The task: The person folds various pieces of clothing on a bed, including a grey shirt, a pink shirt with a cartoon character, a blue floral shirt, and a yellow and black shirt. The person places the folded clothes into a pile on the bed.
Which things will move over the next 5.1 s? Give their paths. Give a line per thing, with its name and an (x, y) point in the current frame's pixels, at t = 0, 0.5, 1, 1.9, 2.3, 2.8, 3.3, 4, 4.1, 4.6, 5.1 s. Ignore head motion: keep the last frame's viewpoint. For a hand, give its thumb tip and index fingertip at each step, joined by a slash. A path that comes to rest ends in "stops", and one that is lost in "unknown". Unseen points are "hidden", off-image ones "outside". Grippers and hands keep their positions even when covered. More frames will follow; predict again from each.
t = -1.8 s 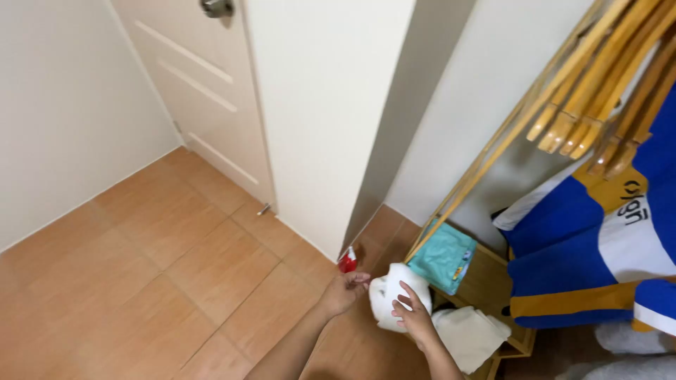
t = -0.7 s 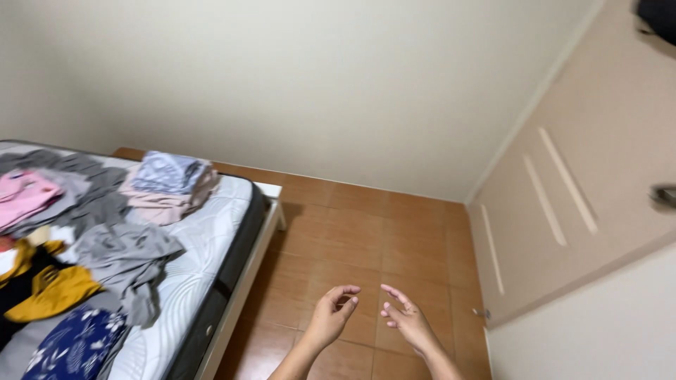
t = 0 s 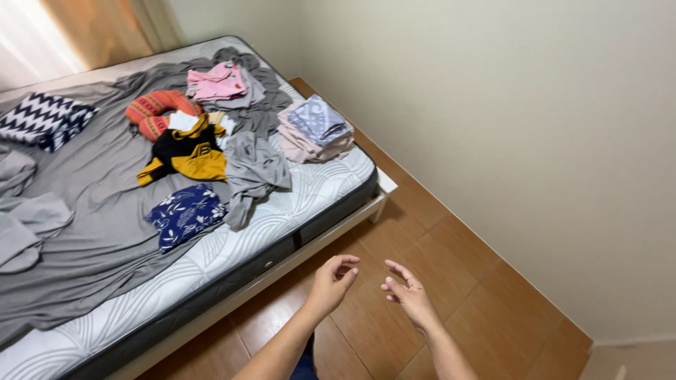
small lavender patterned cloth: (317, 118) (317, 118) (317, 118) (317, 118) (300, 116) (303, 103) (295, 122) (289, 146) (295, 157) stops
left hand: (357, 272)/(357, 263) (325, 201)/(324, 198) (289, 156)/(290, 159) (298, 117)/(297, 117) (299, 122)/(297, 122) (302, 133)/(296, 137) (293, 130)/(289, 129) (295, 166)/(281, 170) (287, 179)/(278, 186) (291, 198)/(284, 198) (306, 163)/(305, 162)
right hand: (390, 279)/(388, 262) (340, 209)/(339, 201) (319, 165)/(319, 159) (323, 136)/(326, 133) (315, 135)/(321, 136) (316, 120)/(314, 120) (318, 143)/(323, 147) (308, 162)/(302, 166) (312, 168)/(304, 167) (326, 172)/(323, 164) (324, 152)/(324, 157)

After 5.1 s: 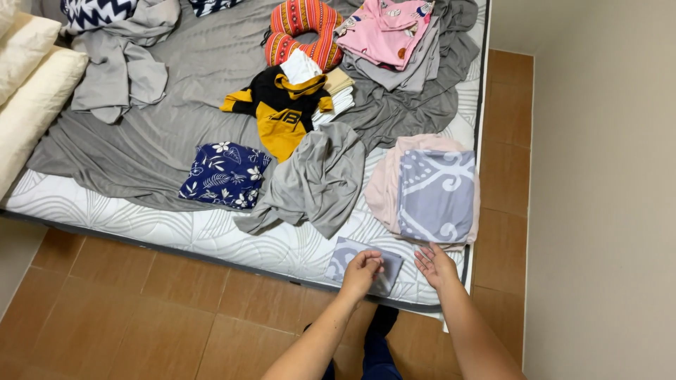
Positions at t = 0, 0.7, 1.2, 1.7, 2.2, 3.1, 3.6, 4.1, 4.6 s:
large lavender patterned cloth: (437, 196) (440, 204) (393, 262) (360, 285) (362, 265) (373, 264) stops
left hand: (377, 261)/(380, 254) (400, 242)/(401, 235) (363, 232)/(349, 220) (331, 269)/(329, 249) (337, 262)/(329, 246) (346, 281)/(346, 266) (310, 312)/(314, 301) (234, 316)/(235, 303) (218, 278)/(220, 266)
right hand: (432, 243)/(428, 243) (443, 215)/(443, 208) (413, 262)/(398, 246) (385, 282)/(382, 269) (389, 276)/(396, 267) (369, 289)/(374, 271) (348, 303)/(345, 283) (287, 294)/(296, 277) (291, 264)/(288, 263)

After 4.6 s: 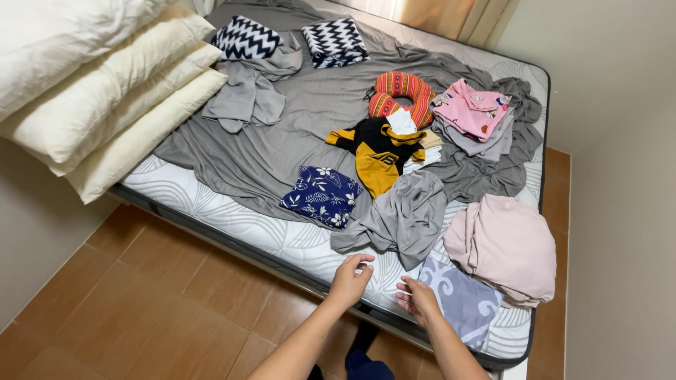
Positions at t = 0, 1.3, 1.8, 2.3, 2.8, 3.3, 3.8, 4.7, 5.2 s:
plain grey cloth: (401, 216) (412, 208) (380, 187) (373, 176) (369, 184) (352, 170) (355, 188) (349, 191) (355, 183)
left hand: (371, 267)/(372, 258) (391, 183)/(393, 179) (344, 114)/(350, 109) (318, 129)/(321, 124) (349, 129)/(350, 128) (332, 116)/(331, 109) (340, 119)/(341, 116) (343, 143)/(345, 139) (332, 128)/(334, 127)
right hand: (408, 278)/(401, 278) (412, 212)/(420, 206) (401, 165)/(405, 160) (394, 129)/(399, 117) (360, 157)/(365, 143) (371, 153)/(371, 155) (358, 172)/(357, 168) (352, 143)/(359, 136) (367, 174)/(376, 166)

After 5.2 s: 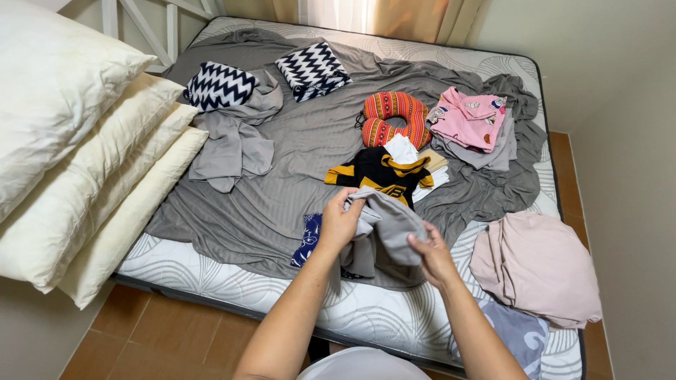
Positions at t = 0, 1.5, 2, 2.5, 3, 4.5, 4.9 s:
plain grey cloth: (382, 234) (382, 261) (384, 260) (394, 262) (476, 244) (418, 260) (464, 223)
left hand: (364, 198)/(364, 195) (378, 225)/(385, 215) (387, 228)/(390, 223) (396, 237)/(398, 226) (391, 220)/(395, 209) (397, 258)/(395, 247) (354, 223)/(359, 217)
right hand: (408, 238)/(412, 222) (394, 242)/(391, 234) (399, 247)/(409, 230) (435, 229)/(443, 227) (581, 215)/(589, 219) (457, 201)/(458, 199) (561, 187)/(569, 183)

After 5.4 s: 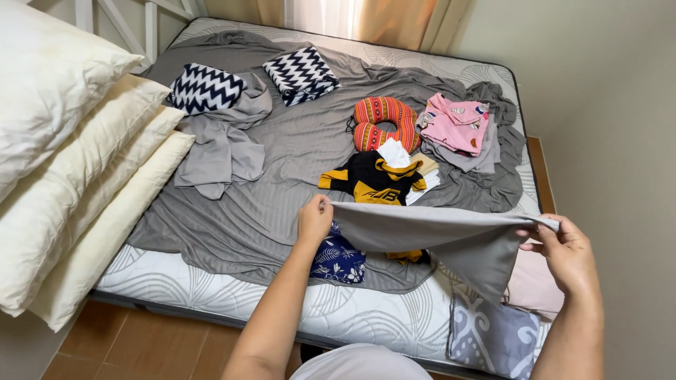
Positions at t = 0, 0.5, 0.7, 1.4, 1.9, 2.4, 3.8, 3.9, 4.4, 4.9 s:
plain grey cloth: (435, 236) (419, 249) (410, 245) (384, 268) (374, 235) (372, 248) (377, 337) (387, 321) (404, 255) (404, 235)
left hand: (328, 202)/(329, 202) (337, 201)/(329, 186) (353, 199)/(352, 182) (378, 238)/(388, 225) (343, 248)/(345, 242) (334, 265)/(337, 255) (375, 298)/(368, 275) (359, 295)/(357, 278) (321, 258)/(328, 247) (378, 223)/(373, 197)
right hand: (542, 224)/(534, 218) (492, 225)/(488, 227) (472, 224)/(487, 229) (391, 224)/(390, 225) (398, 207)/(398, 206) (410, 212)/(408, 214) (381, 278)/(375, 271) (399, 263)/(389, 254) (442, 199)/(438, 196) (407, 205)/(398, 194)

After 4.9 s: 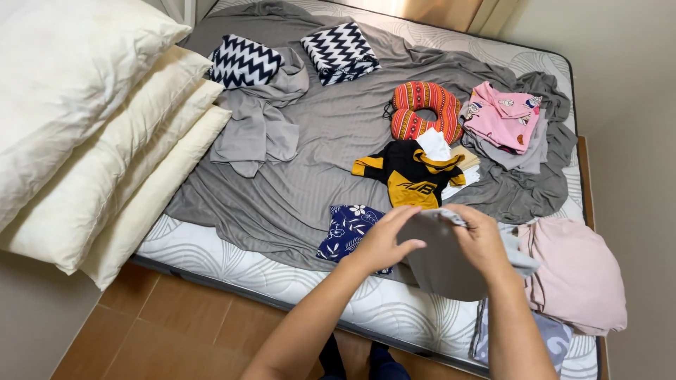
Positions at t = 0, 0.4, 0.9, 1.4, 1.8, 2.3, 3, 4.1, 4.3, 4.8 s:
plain grey cloth: (449, 255) (407, 236) (407, 192) (391, 235) (379, 227) (374, 234) (372, 229) (372, 234) (341, 238) (266, 279)
left hand: (422, 240)/(418, 210) (411, 193)/(412, 187) (373, 195)/(371, 189) (370, 262)/(368, 261) (351, 225)/(350, 226) (342, 218)/(340, 224) (357, 229)/(339, 220) (346, 232)/(356, 222) (295, 239)/(302, 225) (211, 301)/(216, 280)
right hand: (455, 221)/(446, 208) (432, 231)/(433, 211) (449, 216)/(449, 208) (433, 271)/(431, 271) (413, 228)/(414, 225) (399, 209)/(400, 210) (390, 228)/(392, 227) (389, 232)/(369, 242) (365, 238)/(357, 251) (307, 266)/(312, 269)

